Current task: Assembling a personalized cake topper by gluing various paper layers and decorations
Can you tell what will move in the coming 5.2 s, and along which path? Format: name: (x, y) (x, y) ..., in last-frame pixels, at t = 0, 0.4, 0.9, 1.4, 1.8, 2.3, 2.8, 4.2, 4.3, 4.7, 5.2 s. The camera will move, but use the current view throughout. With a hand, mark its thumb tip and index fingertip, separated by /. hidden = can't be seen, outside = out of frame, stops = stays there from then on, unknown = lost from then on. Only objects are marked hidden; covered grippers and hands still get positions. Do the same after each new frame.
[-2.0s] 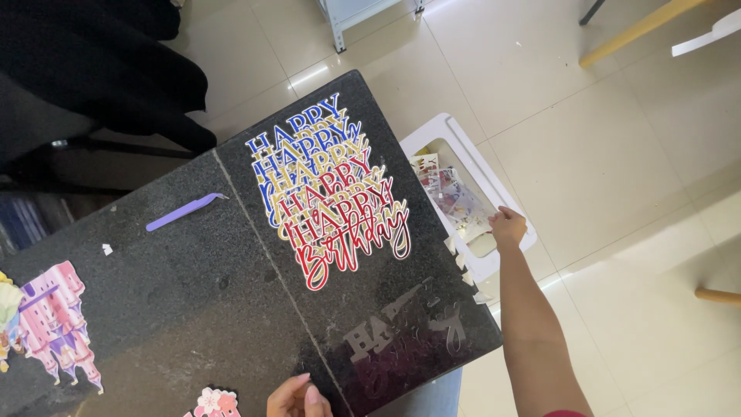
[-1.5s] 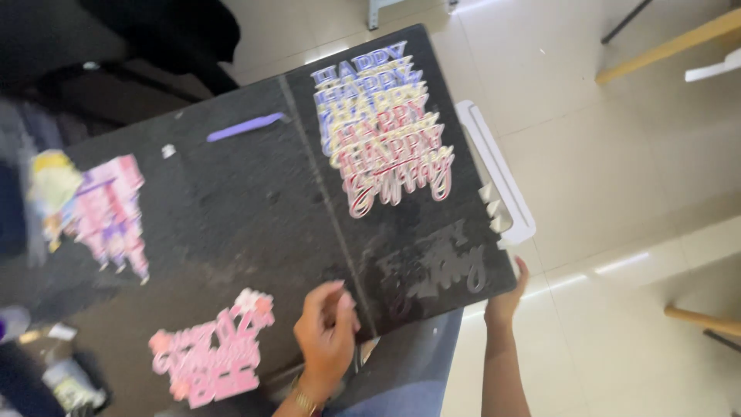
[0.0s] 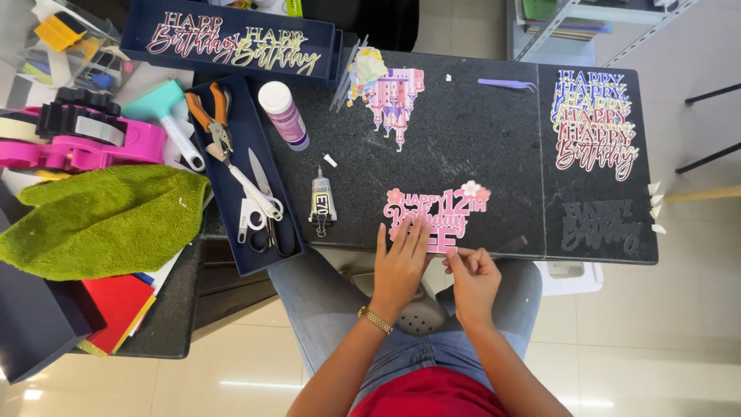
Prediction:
pink birthday topper with white back: (435, 218) (417, 195) (438, 202) (437, 205) (436, 217) (434, 223) (433, 224) (430, 214) (430, 213) (433, 208) (431, 206)
clear plastic stick: (509, 244) (512, 234) (516, 220) (519, 206) (452, 237) (447, 235) (447, 235) (454, 219) stops
left hand: (432, 247)/(430, 222) (405, 234)/(413, 217) (409, 258)/(377, 227) (440, 258)/(430, 221) (425, 216)/(434, 202) (430, 211)/(443, 196) (428, 212)/(447, 197) (432, 204)/(449, 205) (432, 204)/(449, 206) (432, 208)/(448, 208) (431, 212)/(451, 206)
right hand: (452, 252)/(473, 272) (479, 248)/(495, 266) (480, 211)/(509, 222) (515, 232)/(502, 251) (454, 259)/(447, 266) (448, 261)/(440, 268) (447, 259)/(440, 266) (465, 234)/(454, 223) (466, 235)/(453, 224) (468, 238)/(454, 225) (472, 240)/(453, 229)

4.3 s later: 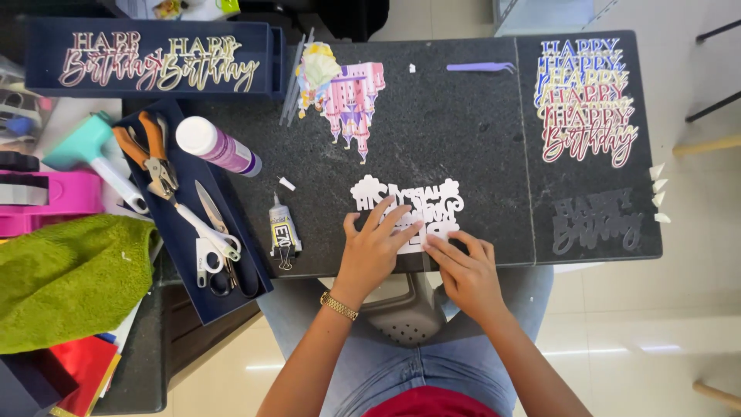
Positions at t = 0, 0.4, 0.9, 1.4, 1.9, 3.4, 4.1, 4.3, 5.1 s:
clear plastic stick: (425, 241) (425, 244) (425, 247) (425, 247) (425, 250) (421, 259) (421, 251) stops
right hand: (441, 257)/(424, 247) (443, 260)/(425, 249) (448, 261)/(426, 251) (448, 259)/(424, 247) (445, 267)/(434, 254) (422, 288)/(423, 286) (421, 273)/(423, 275) stops

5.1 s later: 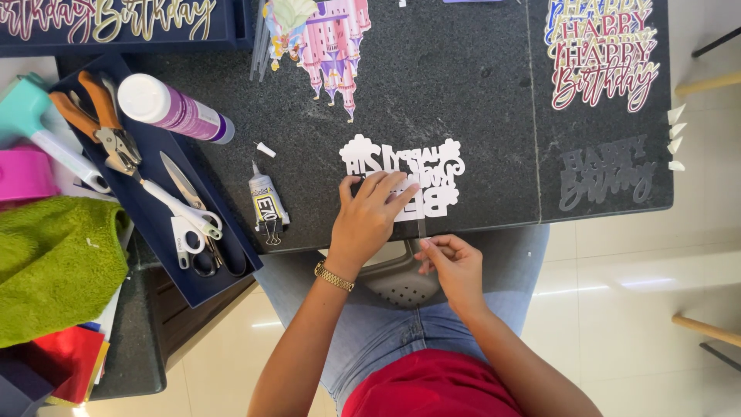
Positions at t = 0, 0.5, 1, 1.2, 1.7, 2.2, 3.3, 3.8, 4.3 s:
pink birthday topper with white back: (409, 177) (410, 178) (410, 179) (410, 180) (412, 185) (412, 195) (410, 189) stops
clear plastic stick: (421, 219) (422, 219) (422, 219) (421, 220) (424, 225) (424, 236) (423, 234) (503, 191) (525, 197)
glue tube with binder clip: (266, 200) (266, 200) (266, 200) (266, 200) (266, 200) (266, 200) (266, 200) (266, 200) (338, 216)
left hand: (393, 194)/(415, 190) (394, 195)/(415, 189) (394, 196)/(415, 190) (395, 196)/(415, 190) (395, 199)/(413, 198) (344, 204)/(370, 185) (391, 222)/(400, 203) (308, 235)/(301, 213) (348, 243)/(319, 217)
right hand: (422, 241)/(423, 244) (454, 243)/(448, 245) (448, 217)/(426, 208) (453, 214)/(428, 211) (449, 219)/(428, 214) (499, 256)/(487, 252) (428, 243)/(419, 250) (502, 214)/(496, 220) (455, 227)/(450, 221)

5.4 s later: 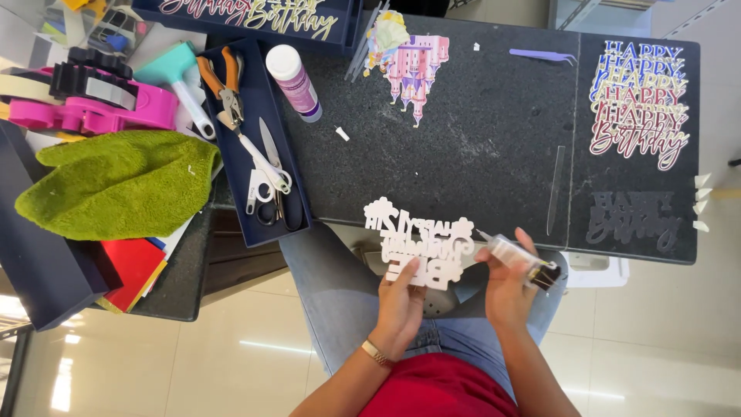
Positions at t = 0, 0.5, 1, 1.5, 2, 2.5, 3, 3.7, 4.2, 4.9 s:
pink birthday topper with white back: (421, 241) (462, 267) (483, 308) (485, 315) (484, 315) (481, 314) (483, 317) (482, 316) (482, 315) (478, 281)
glue tube with binder clip: (513, 255) (575, 341) (597, 397) (594, 400) (592, 401) (580, 407) (573, 407) (577, 405) (576, 404) (557, 380)
left hand: (418, 258)/(412, 250) (450, 298)/(455, 268) (480, 346)/(495, 318) (485, 350)/(503, 319) (484, 351)/(501, 318) (481, 350)/(498, 317) (482, 352)/(500, 316) (481, 351)/(498, 315) (480, 352)/(497, 316) (459, 323)/(481, 278)
right hand: (526, 265)/(519, 231) (574, 352)/(559, 309) (597, 382)/(581, 344) (591, 386)/(576, 348) (580, 381)/(575, 349) (578, 400)/(568, 358) (572, 403)/(560, 361) (575, 397)/(564, 359) (574, 400)/(564, 357) (549, 372)/(540, 338)

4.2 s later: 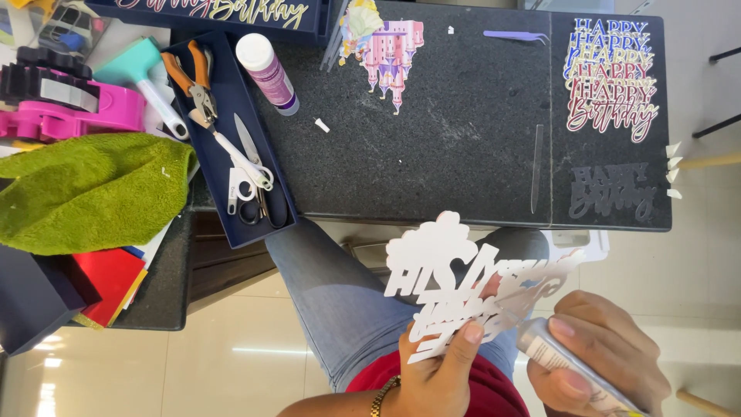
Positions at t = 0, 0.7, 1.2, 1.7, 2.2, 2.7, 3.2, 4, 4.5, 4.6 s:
pink birthday topper with white back: (475, 290) (468, 257) (472, 263) (469, 264) (465, 263) (460, 261) (455, 260) (455, 262) (461, 265) (462, 266)
glue tube with binder clip: (572, 367) (551, 347) (551, 350) (542, 359) (539, 361) (530, 368) (525, 376) (526, 371) (538, 363) (542, 359)
left hand: (476, 325)/(490, 289) (454, 298)/(471, 253) (453, 307)/(475, 323) (452, 307)/(472, 270) (449, 307)/(468, 266) (446, 304)/(465, 261) (438, 302)/(461, 259) (440, 304)/(465, 263) stops
right hand: (571, 362)/(558, 323) (544, 339)/(533, 308) (546, 337)/(536, 311) (537, 348)/(523, 319) (533, 346)/(520, 321) (526, 356)/(514, 328) (514, 356)/(506, 330) (520, 357)/(513, 333) (531, 348)/(522, 319) (538, 348)/(529, 318)

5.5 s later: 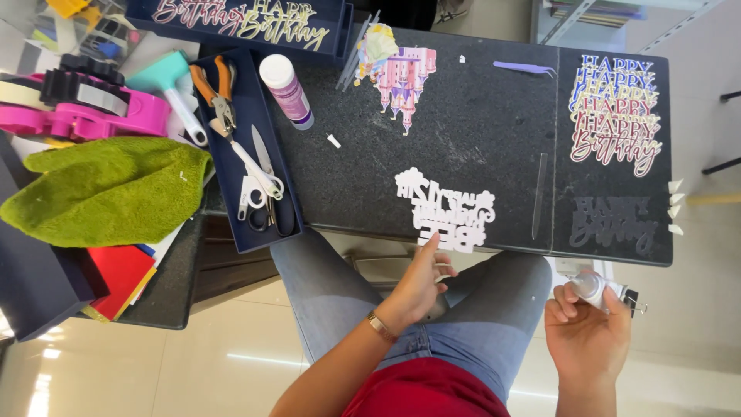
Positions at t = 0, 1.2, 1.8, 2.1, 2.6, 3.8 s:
glue tube with binder clip: (600, 291) (649, 261) (722, 352) (722, 359) (622, 310) (432, 217)
small white glue cap: (333, 140) hidden (658, 388) (648, 388) (585, 320) (394, 244)
left hand: (434, 236)/(441, 244) (541, 259)/(541, 250) (629, 372)/(640, 359) (626, 379)/(636, 363) (571, 346)/(584, 333) (402, 247)/(396, 237)
right hand: (606, 289)/(586, 276) (686, 274)/(639, 246) outside/(706, 333) outside/(704, 339) (625, 339)/(589, 308) (401, 222)/(406, 233)

